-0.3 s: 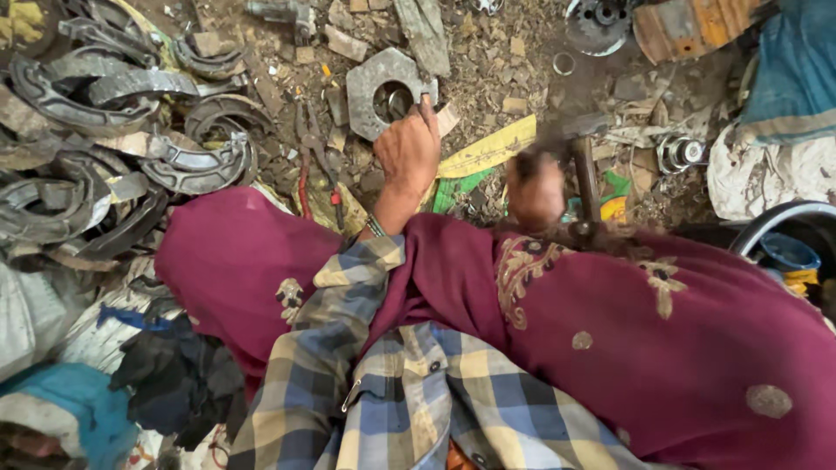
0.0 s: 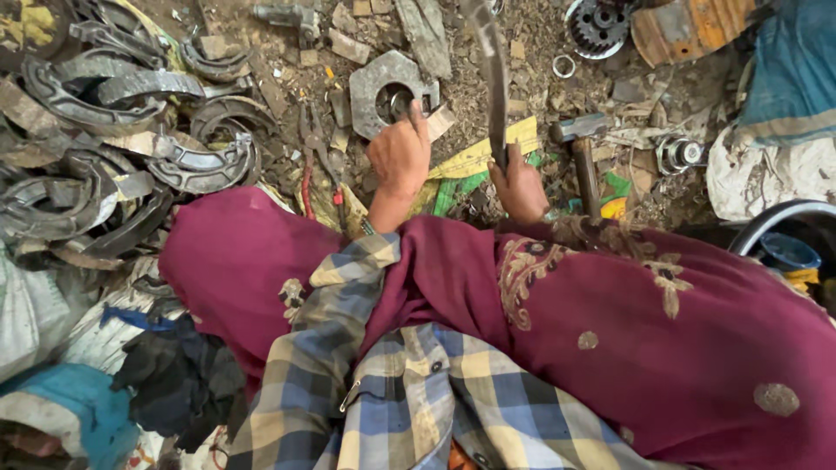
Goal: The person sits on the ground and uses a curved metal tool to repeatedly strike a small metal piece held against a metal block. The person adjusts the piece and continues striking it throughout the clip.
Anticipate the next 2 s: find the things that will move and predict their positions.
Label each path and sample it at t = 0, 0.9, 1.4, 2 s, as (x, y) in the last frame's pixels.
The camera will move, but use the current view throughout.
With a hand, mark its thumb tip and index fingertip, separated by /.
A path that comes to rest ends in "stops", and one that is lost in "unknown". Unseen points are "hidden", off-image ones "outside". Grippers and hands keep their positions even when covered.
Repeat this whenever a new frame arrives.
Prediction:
long curved metal blade tool: (496, 89) (506, 110) (505, 122) (505, 122)
small curved metal brake shoe: (427, 107) (407, 87) (404, 92) (409, 99)
left hand: (420, 104)/(413, 134) (419, 127)/(397, 105) (421, 136)/(398, 91) (426, 165)/(418, 127)
right hand: (492, 166)/(507, 155) (501, 179)/(514, 154) (561, 166)/(563, 142) (622, 154)/(624, 125)

